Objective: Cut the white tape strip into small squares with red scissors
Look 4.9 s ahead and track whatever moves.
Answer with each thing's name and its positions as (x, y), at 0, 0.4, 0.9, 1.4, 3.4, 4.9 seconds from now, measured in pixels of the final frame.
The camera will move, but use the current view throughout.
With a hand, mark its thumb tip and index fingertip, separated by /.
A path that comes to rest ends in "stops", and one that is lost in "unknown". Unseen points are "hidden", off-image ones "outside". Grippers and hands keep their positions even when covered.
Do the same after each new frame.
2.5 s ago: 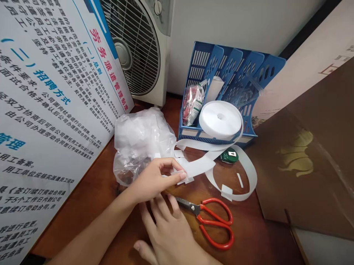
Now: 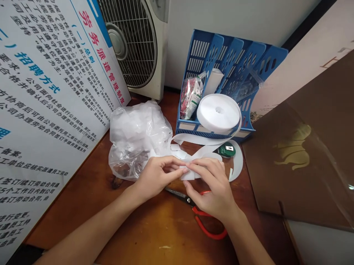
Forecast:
long white tape strip: (198, 163) (198, 160) (202, 174) (202, 177) (201, 158) (197, 158)
small white tape square: (187, 174) (186, 171) (187, 174) (185, 186) (181, 169) (177, 168)
left hand: (187, 170)/(189, 167) (187, 171)/(190, 162) (185, 173)/(190, 159) (193, 188)/(196, 192) (180, 168)/(179, 163) (180, 168)/(179, 163)
right hand: (190, 179)/(187, 167) (190, 177)/(187, 166) (195, 173)/(192, 166) (193, 182)/(190, 187) unknown

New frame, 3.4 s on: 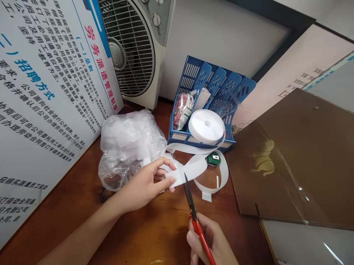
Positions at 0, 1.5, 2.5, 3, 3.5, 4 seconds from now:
red-handled scissors: hidden (190, 214) (189, 215) (189, 217) (189, 219) (193, 223)
long white tape strip: (195, 168) (191, 168) (191, 168) (191, 169) (192, 168) (213, 160)

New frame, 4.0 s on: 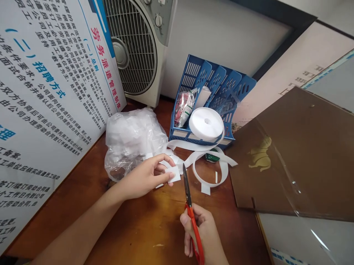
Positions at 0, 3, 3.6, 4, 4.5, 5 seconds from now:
red-handled scissors: (191, 212) (221, 203) (231, 202) (232, 208) (223, 210) (224, 214)
long white tape strip: (210, 155) (206, 219) (202, 192) stops
small white tape square: (173, 174) hidden (167, 203) (184, 199) (185, 198) (185, 196)
left hand: (176, 173)/(174, 169) (186, 222)/(201, 229) (168, 199)/(166, 205) (186, 198)/(188, 200) (188, 197)/(177, 176) (188, 195)/(185, 184)
right hand: (180, 212)/(185, 224) (207, 210)/(202, 215) (209, 192)/(214, 201) (208, 195)/(214, 203) (196, 198)/(205, 209) (194, 204)/(204, 212)

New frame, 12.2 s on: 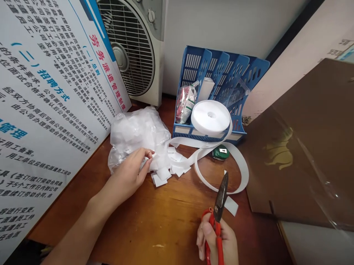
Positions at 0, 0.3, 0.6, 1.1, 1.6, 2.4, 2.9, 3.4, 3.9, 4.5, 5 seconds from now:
red-handled scissors: (216, 221) (219, 219) (224, 223) (242, 235) (236, 221) (217, 212) (218, 214) (204, 241) (186, 219) stops
long white tape strip: (207, 180) (207, 180) (209, 174) (231, 181) (203, 216) (201, 203) (201, 203) (183, 169) (201, 188) (197, 172) (218, 219)
small white tape square: hidden hidden hidden hidden hidden (180, 209) (178, 209) (162, 178) (173, 195) (155, 201) (180, 233)
left hand: (152, 159)/(152, 161) (167, 170)/(170, 165) (206, 159)/(207, 160) (216, 184)/(223, 184) (187, 244)/(207, 255) (184, 207)/(184, 210) (182, 211)/(183, 205) (168, 180)/(170, 171) (178, 195)/(186, 194) (158, 204)/(161, 209) (168, 223)/(191, 243)
right hand: (202, 219)/(200, 231) (205, 219)/(201, 229) (210, 217)/(204, 228) (229, 223)/(214, 231) (208, 221)/(213, 219) (193, 210)/(205, 214) (191, 210)/(203, 213) (217, 260)/(206, 237) (212, 200)/(215, 216) (241, 163)/(242, 167) (221, 162)/(210, 159)

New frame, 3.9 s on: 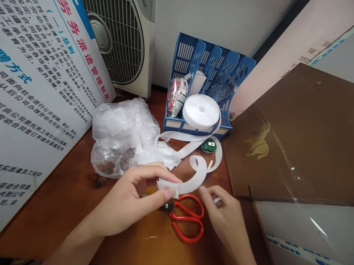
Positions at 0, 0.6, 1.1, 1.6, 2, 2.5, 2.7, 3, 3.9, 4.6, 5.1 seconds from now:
long white tape strip: (195, 180) (189, 165) (208, 206) (203, 198) (205, 190) (191, 151) (191, 164) (192, 169) (206, 164) (203, 166) (190, 174)
small white tape square: (169, 189) (149, 197) (175, 224) (158, 183) (156, 175) (147, 159) (148, 164) (151, 169) (163, 180) (167, 184) (160, 183)
left hand: (174, 189)/(182, 187) (152, 200)/(156, 204) (163, 216)/(186, 232) (154, 183)/(167, 190) (154, 177)/(166, 180) (153, 158)/(156, 156) (154, 162)/(158, 162) (158, 167)/(161, 165) (171, 179)/(174, 175) (173, 186)/(170, 181) (164, 180)/(165, 190)
right hand: (203, 190)/(204, 203) (228, 155)/(229, 158) (211, 154)/(201, 152) (215, 159)/(213, 160) (218, 163)/(217, 162) (208, 154)/(209, 169) (211, 156)/(212, 163) (224, 150)/(225, 148) (172, 184)/(164, 172) (176, 181)/(175, 186) (193, 195)/(188, 197)

